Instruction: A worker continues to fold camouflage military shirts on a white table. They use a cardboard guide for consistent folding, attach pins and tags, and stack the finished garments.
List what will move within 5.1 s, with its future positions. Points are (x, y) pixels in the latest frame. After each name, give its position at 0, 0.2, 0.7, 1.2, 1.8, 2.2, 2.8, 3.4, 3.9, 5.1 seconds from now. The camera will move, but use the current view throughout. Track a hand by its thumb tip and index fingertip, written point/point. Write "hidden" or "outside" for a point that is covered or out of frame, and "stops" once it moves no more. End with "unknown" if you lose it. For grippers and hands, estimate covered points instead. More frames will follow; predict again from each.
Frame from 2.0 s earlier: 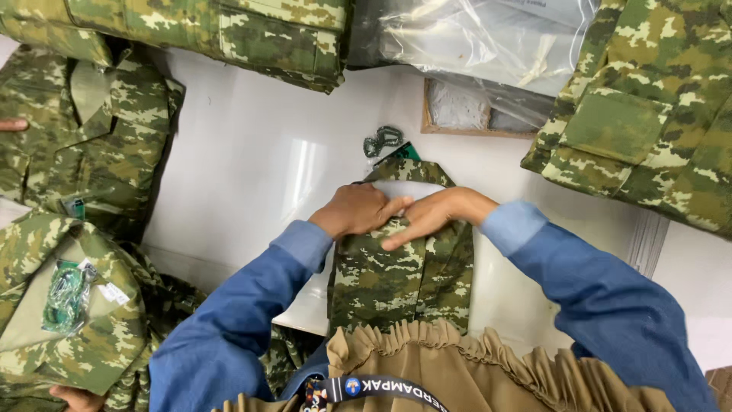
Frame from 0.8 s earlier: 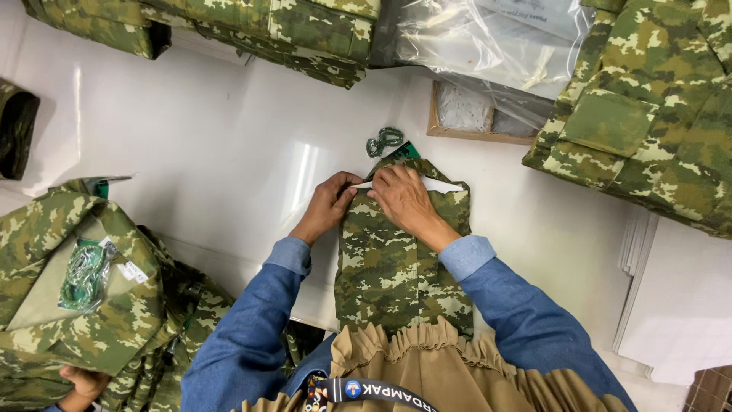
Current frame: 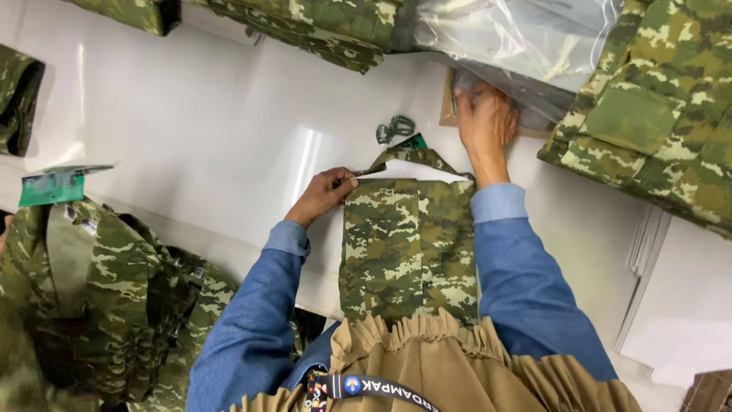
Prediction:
small clear clip: hidden hidden (379, 165) (330, 191) (338, 188) (339, 194) (340, 193) (366, 196) stops
small clear clip: hidden hidden hidden hidden hidden hidden hidden (470, 185) (445, 169) (448, 174)
left hand: (360, 189)/(358, 190) (355, 188)/(356, 189) (357, 187)/(358, 184) (357, 188)/(357, 184) (356, 188)/(356, 184) (358, 189)/(355, 186) (357, 187)/(355, 187) (454, 200)/(452, 183) (441, 191)/(432, 181) (441, 184)/(436, 185)
right hand: (460, 96)/(471, 103) (465, 87)/(469, 93) (413, 147)/(409, 141) (359, 172)/(355, 172) (356, 171)/(353, 172) (360, 181)/(355, 182) (365, 192)/(361, 188) (462, 187)/(465, 186) (453, 170)/(455, 165) (453, 168)/(451, 168)

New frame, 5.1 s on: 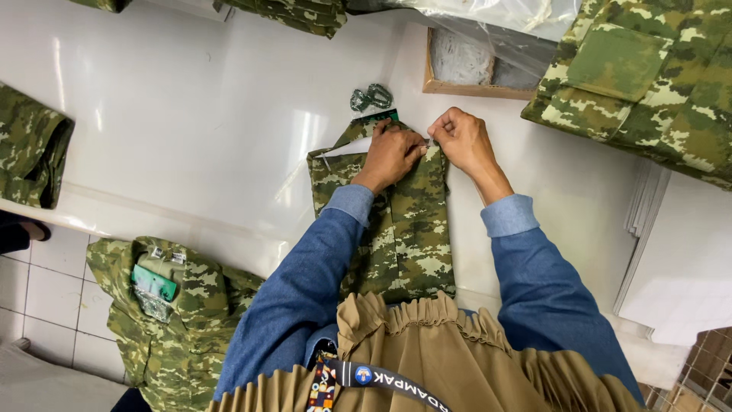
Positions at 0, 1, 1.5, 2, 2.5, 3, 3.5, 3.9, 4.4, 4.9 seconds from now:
folded camouflage shirt: (387, 215) (386, 213) (387, 210) (385, 210) (385, 220) (377, 237) (350, 219) (345, 178) (360, 208) (364, 209)
green tag with bagged cords: (374, 106) (374, 106) (374, 106) (374, 106) (374, 106) (374, 106) (374, 106) (388, 67) (345, 92) (352, 151)
left hand: (425, 153)/(421, 154) (425, 152)/(424, 152) (425, 152)/(421, 155) (428, 149)/(422, 154) (342, 157)/(346, 143) (338, 270)/(332, 258) (305, 310)/(309, 325) (286, 141)/(279, 135) (311, 215)/(292, 202) (357, 172)/(340, 145)
right hand: (436, 135)/(434, 134) (432, 138)/(427, 135) (431, 147)/(427, 143) (434, 150)/(431, 147) (417, 170)/(425, 158) (400, 256)/(400, 232) (373, 201)/(371, 188) (386, 121)/(393, 100) (347, 112)/(352, 93) (386, 190)/(416, 165)

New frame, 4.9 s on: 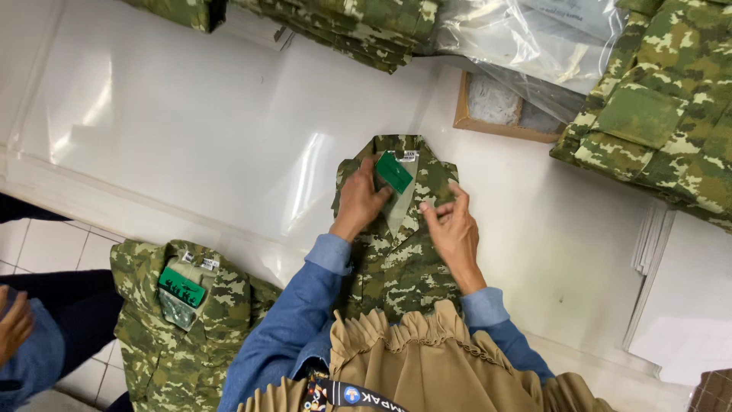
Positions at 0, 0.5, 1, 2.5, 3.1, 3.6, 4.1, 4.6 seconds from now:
folded camouflage shirt: (398, 229) (399, 224) (398, 225) (401, 233) (591, 106) (693, 71) (649, 103) (649, 103)
camouflage shirt: (185, 332) (185, 332) (185, 332) (185, 332) (185, 332) (185, 332) (185, 332) (348, 251)
green tag with bagged cords: (392, 174) (393, 183) (397, 180) (388, 177) outside hidden hidden hidden
left hand: (395, 194)/(380, 167) (404, 217)/(410, 214) (406, 208)/(420, 197) (351, 237)/(334, 229) (598, 222)/(584, 176) outside/(692, 80) (449, 331)/(450, 319) (359, 332)/(361, 324)
right hand: (422, 212)/(450, 191) (421, 230)/(436, 206) (417, 232)/(432, 200) (467, 215)/(477, 203) outside outside (516, 323)/(529, 304) (425, 246)/(430, 234)

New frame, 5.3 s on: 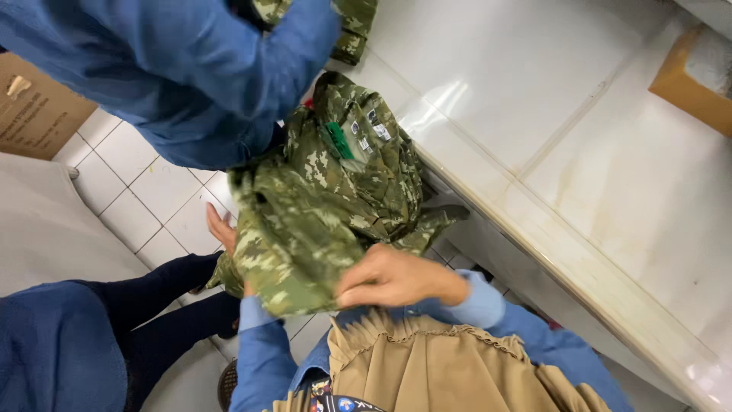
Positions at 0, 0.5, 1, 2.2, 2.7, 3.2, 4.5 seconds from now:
camouflage shirt: (303, 235) (404, 402) outside (564, 244) (643, 351) outside (474, 225)
left hand: (279, 238)/(236, 226) (315, 313)/(310, 273) (313, 262)/(314, 275) (496, 123)/(491, 109) unknown

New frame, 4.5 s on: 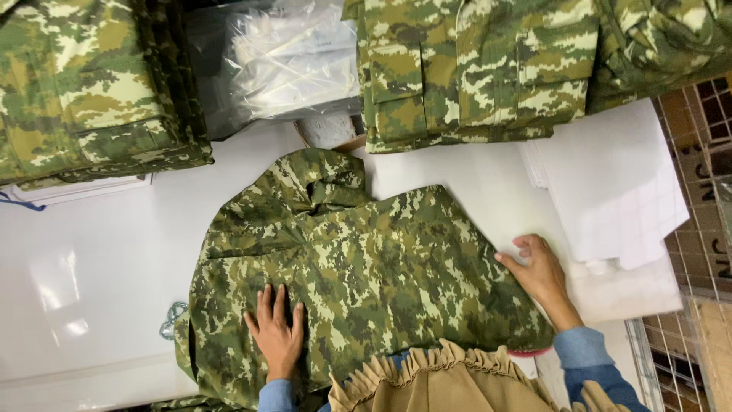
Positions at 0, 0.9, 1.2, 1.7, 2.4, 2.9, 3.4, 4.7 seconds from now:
camouflage shirt: (360, 280) (368, 250) (365, 249) (354, 257) (358, 267) (356, 264) (360, 261) (363, 260)
left hand: (299, 305)/(285, 287) (223, 187)/(184, 189) (332, 253)/(305, 228) (313, 218)/(288, 197) (339, 268)/(320, 247) stops
right hand: (493, 263)/(513, 248) (480, 171)/(487, 177) (459, 213)/(468, 185) (446, 170)/(460, 148) (494, 239)/(523, 223) (484, 252)/(501, 250) (552, 241)/(537, 246) (521, 314)/(538, 322)

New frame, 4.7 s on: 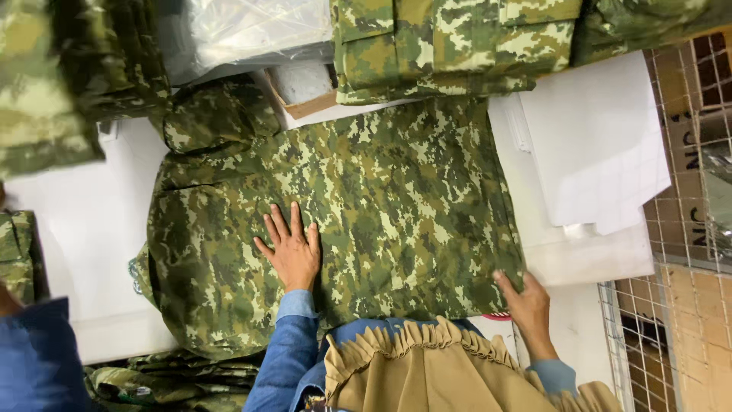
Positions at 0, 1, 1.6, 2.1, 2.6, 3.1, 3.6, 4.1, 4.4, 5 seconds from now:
camouflage shirt: (337, 223) (320, 222) stops
white cardboard folding guide: (592, 140) (592, 140) (587, 144) (358, 199) (279, 280) (292, 247) (284, 227) (274, 257) (262, 252) (252, 249)
left hand: (314, 230)/(294, 209) (314, 232)/(294, 210) (323, 236)/(296, 214) (412, 263)/(399, 238) (204, 281)/(215, 263) (226, 292)/(233, 286) (259, 295)/(233, 287) (197, 287)/(176, 270) (183, 284)/(176, 272) (192, 285)/(197, 285)
right hand: (493, 277)/(510, 285) (517, 158)/(559, 135) (539, 160)/(539, 154) (369, 228)/(357, 192) (344, 210)/(349, 196) (361, 222)/(368, 217) (361, 211)/(372, 208) (348, 226)/(354, 223) (335, 218)/(342, 216) (337, 238)/(345, 234)

